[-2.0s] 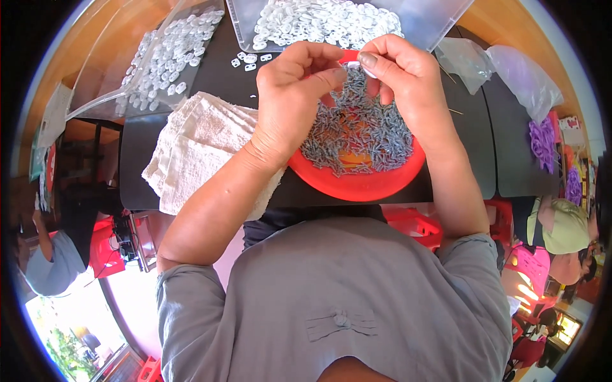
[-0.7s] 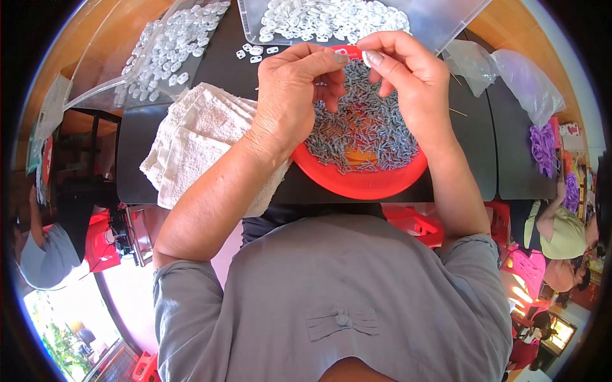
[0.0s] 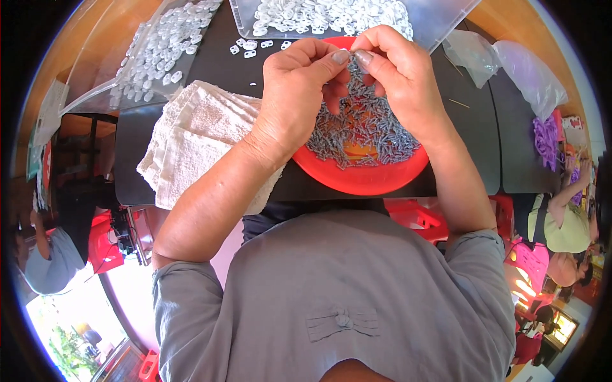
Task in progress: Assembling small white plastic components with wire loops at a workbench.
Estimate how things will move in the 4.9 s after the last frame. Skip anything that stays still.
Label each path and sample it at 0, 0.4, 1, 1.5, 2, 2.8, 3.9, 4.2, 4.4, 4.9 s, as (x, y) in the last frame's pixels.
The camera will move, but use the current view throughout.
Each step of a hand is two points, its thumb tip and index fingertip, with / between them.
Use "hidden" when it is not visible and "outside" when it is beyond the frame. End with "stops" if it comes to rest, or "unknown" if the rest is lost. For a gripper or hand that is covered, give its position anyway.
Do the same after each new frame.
small white plastic piece with holes: (343, 53) (337, 53) (339, 51) (343, 51) (360, 57) (354, 70) (351, 83) (345, 80) (338, 65) hidden
small white plastic piece with holes: hidden hidden (359, 53) (351, 51) (368, 53) (357, 67) (351, 77) (346, 76) (339, 61) hidden
left hand: (343, 53)/(349, 63) (338, 58)/(342, 68) (339, 52)/(342, 64) (340, 51)/(344, 64) (367, 66)/(359, 49) (363, 84)/(361, 57) (364, 96)/(354, 74) (362, 90)/(355, 76) (352, 71)/(337, 54) outside
right hand: (363, 55)/(359, 52) (354, 57)/(348, 57) (366, 44)/(354, 38) (360, 43)/(349, 43) (376, 44)/(367, 54) (368, 59)/(357, 75) (364, 65)/(365, 88) (363, 64)/(361, 89) (357, 55)/(352, 74) (354, 99)/(356, 92)

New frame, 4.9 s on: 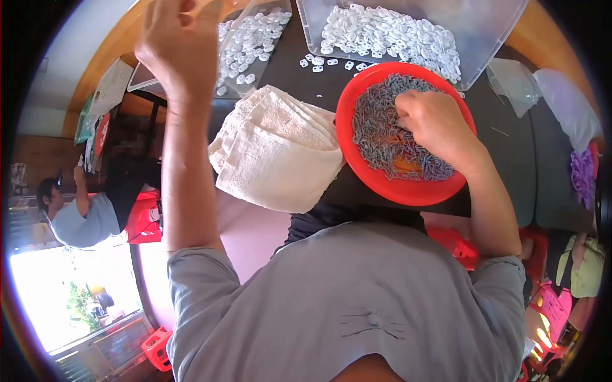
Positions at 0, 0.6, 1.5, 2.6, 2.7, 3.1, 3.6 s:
small white plastic piece with holes: hidden (326, 68) hidden (402, 102) (401, 102) (406, 118) (406, 118)
small grey wire spring: hidden (408, 112) hidden hidden hidden (405, 81) hidden
left hand: (219, 1)/outside (325, 73)/(319, 63) (321, 79)/(321, 73) (394, 87)/(398, 96) (392, 85)/(397, 95) (394, 80)/(401, 90) (393, 80)/(397, 92)
right hand: (405, 120)/(408, 114) (415, 108)/(424, 106) (409, 101)/(414, 100) (415, 91)/(414, 85) (413, 92)/(412, 86) (410, 83)/(410, 82) (413, 85)/(411, 79)

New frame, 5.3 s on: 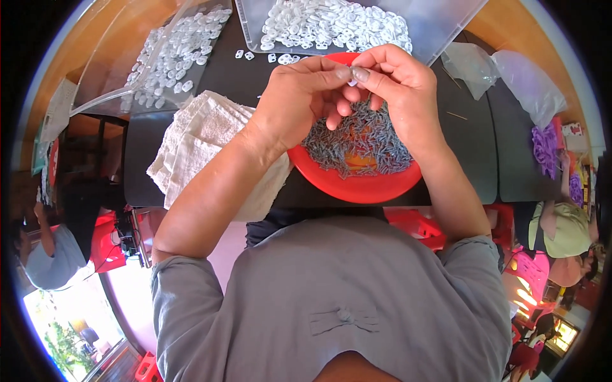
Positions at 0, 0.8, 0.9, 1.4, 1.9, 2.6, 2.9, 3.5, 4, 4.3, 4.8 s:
small white plastic piece with holes: (352, 81) (341, 69) (342, 69) (342, 71) (340, 71) (351, 109) (351, 109) (352, 82) (352, 58) (351, 66) (345, 66)
left hand: (346, 71)/(351, 80) (338, 70)/(342, 73) (339, 70)/(342, 74) (341, 73)/(343, 74) (340, 72)/(341, 73) (341, 74)/(346, 76) (342, 87)/(344, 80) (351, 112)/(350, 105) (348, 62)/(349, 64) (351, 69)/(350, 72) (347, 69)/(345, 73)
right hand: (358, 71)/(357, 70) (362, 68)/(360, 66) (362, 69)/(362, 67) (364, 74)/(362, 69) (360, 73)/(355, 68) (366, 70)/(362, 65) (371, 65)/(368, 60) (374, 64)/(371, 58) (373, 64)/(368, 66) (364, 62)/(361, 62) (366, 65)/(365, 61)

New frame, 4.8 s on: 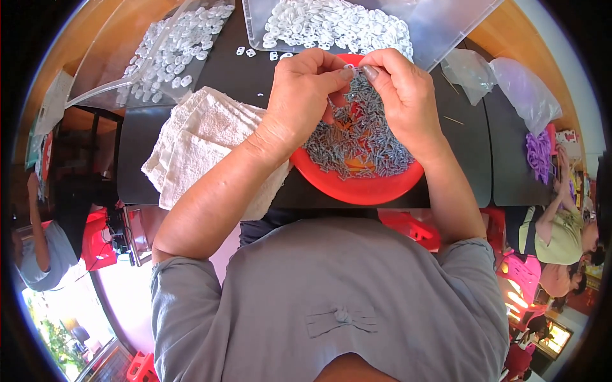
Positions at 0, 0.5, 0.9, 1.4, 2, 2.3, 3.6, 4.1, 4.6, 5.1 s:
left hand: (350, 71)/(347, 75) (350, 74)/(347, 79) (350, 75)/(347, 82) (347, 72)/(345, 81) (348, 77)/(347, 86) (345, 78)/(344, 86) (349, 98)/(350, 107) (248, 33)/(275, 32) (255, 14)/(284, 15) (319, 45)/(326, 49)
right hand: (369, 68)/(368, 64) (373, 69)/(371, 64) (370, 73)/(368, 69) (370, 75)/(362, 69) (370, 80)/(362, 72) (365, 83)/(358, 76) (274, 40)/(278, 38) (294, 84)/(291, 73) (302, 68)/(293, 57) (366, 56)/(349, 46)

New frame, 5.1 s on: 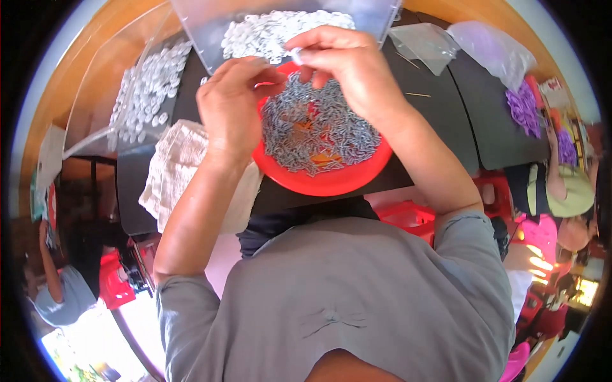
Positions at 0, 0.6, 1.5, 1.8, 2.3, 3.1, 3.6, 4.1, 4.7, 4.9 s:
small white plastic piece with holes: hidden (288, 69) (278, 97) (275, 106) (283, 70) (291, 74) stops
small white plastic piece with holes: (297, 55) (307, 60) hidden hidden (311, 66) hidden hidden (306, 65) stops
left hand: (259, 63)/(268, 64) (285, 71)/(291, 75) (261, 63)/(281, 62) (265, 71)/(281, 67) (277, 72)/(287, 76) (290, 75)/(297, 79) (289, 81)/(293, 85) (283, 76)/(290, 80) (288, 76)/(292, 81) (289, 77)/(293, 81)
right hand: (303, 60)/(287, 55) (316, 55)/(302, 50) (280, 110)/(271, 105) (281, 108)/(275, 98) (315, 64)/(306, 56) (313, 68)/(307, 63) (306, 75)/(298, 71) (313, 63)/(300, 58) (313, 68)/(294, 59) (315, 70)/(295, 61)

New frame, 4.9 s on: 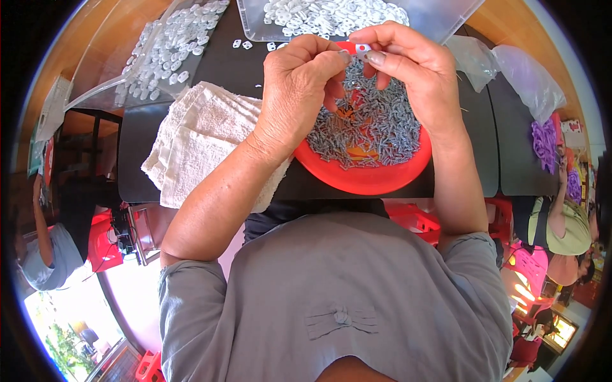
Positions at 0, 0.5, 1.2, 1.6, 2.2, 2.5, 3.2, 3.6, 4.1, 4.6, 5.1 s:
small white plastic piece with holes: (343, 53) (347, 48) (352, 66) (351, 62) (352, 69) (356, 76) hidden hidden hidden hidden hidden
small white plastic piece with holes: (362, 50) (357, 46) (359, 61) (359, 56) (361, 63) (359, 71) hidden hidden hidden hidden hidden
left hand: (345, 55)/(345, 60) (348, 52)/(347, 57) (364, 76)/(357, 50) (360, 66)/(357, 47) (367, 85)/(359, 53) (368, 91)/(358, 63) (255, 12)/(247, 3) (203, 6)/outside (244, 50)/(240, 44) (240, 51)/(230, 46) (301, 42)/(293, 42)
right hand: (374, 55)/(353, 40) (373, 46)/(357, 44) (372, 51)/(357, 70) (372, 52)/(364, 69) (375, 53)/(364, 74) (371, 60)/(364, 80) (357, 81)/(360, 78) (361, 93)/(365, 87) (370, 82)/(368, 80) (369, 83)/(364, 78) (372, 62)/(362, 60)

